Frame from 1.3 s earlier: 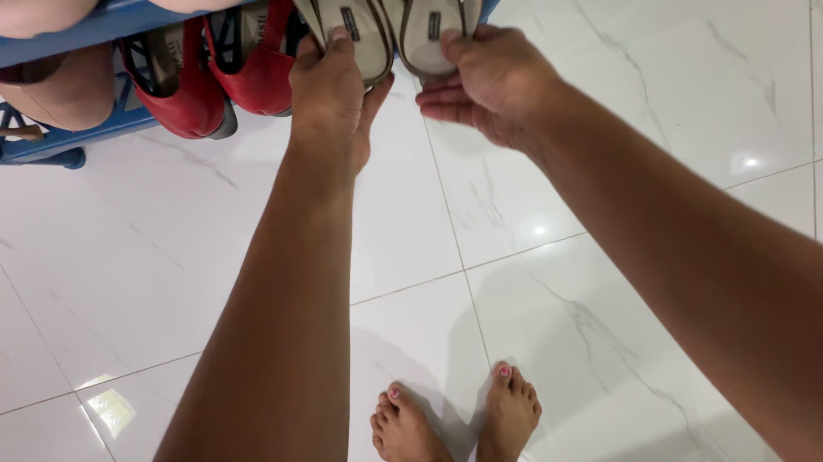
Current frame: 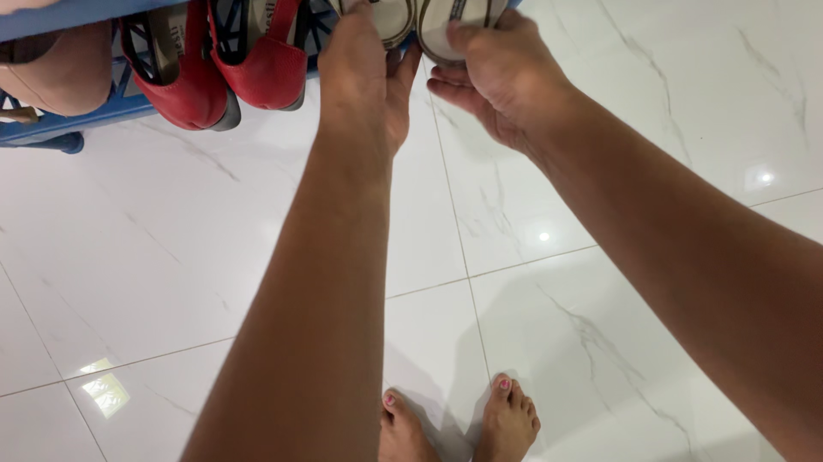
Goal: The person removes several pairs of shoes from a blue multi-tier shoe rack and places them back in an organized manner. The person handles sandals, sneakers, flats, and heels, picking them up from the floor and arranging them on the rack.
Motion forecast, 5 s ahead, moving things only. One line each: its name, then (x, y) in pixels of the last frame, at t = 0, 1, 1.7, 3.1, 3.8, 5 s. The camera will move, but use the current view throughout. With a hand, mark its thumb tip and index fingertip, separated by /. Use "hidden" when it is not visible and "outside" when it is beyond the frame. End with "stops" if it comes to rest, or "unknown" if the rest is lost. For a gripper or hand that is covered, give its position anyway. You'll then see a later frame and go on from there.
beige heeled sandal: (382, 18) (364, 19) (348, 24) (359, 60) stops
beige heeled sandal: (453, 22) (451, 41) (452, 31) (439, 51) (466, 76) (466, 76)
red low-heeled shoe: (177, 72) (177, 72) (177, 72) (177, 72) (177, 72) (209, 96)
red low-heeled shoe: (261, 54) (261, 54) (261, 54) (261, 54) (261, 54) (274, 85)
left hand: outside (364, 85)/(433, 58) (357, 82)/(429, 71) (364, 105)/(377, 80) (316, 133)/(367, 100) (207, 55)/(259, 58)
right hand: (455, 23)/(454, 21) (474, 25)/(455, 39) (463, 29)/(443, 39) (457, 3)/(452, 28) (486, 47)/(458, 90) (332, 37)/(338, 63)

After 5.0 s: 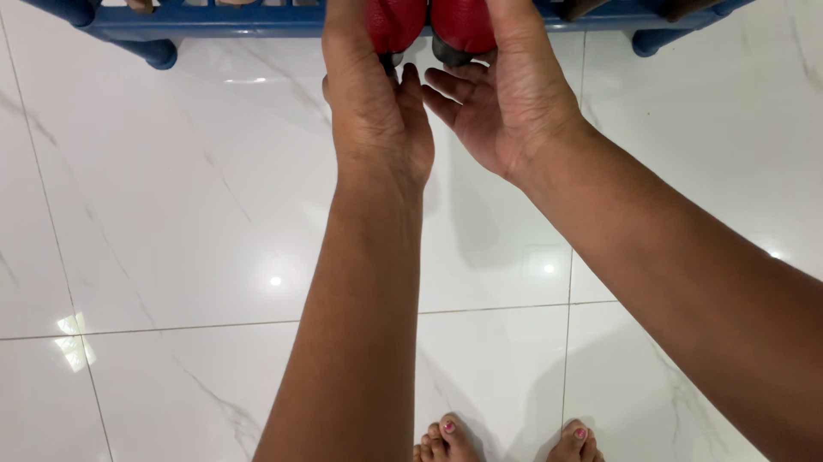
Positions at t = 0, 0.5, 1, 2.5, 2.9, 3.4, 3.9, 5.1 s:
red low-heeled shoe: (393, 22) (380, 12) (377, 7) (396, 57) (396, 57) (396, 57) hidden hidden
red low-heeled shoe: (463, 23) (474, 19) (483, 6) (453, 58) (453, 58) hidden hidden hidden
left hand: outside/(365, 4) outside/(398, 18) outside (166, 70)/(195, 66) (189, 61)/(236, 66) (157, 17)/(235, 18) outside outside
right hand: outside/(451, 25) outside/(472, 6) outside (457, 91)/(467, 59) (450, 97)/(439, 93) (453, 47)/(433, 34) (478, 30)/(438, 25) outside

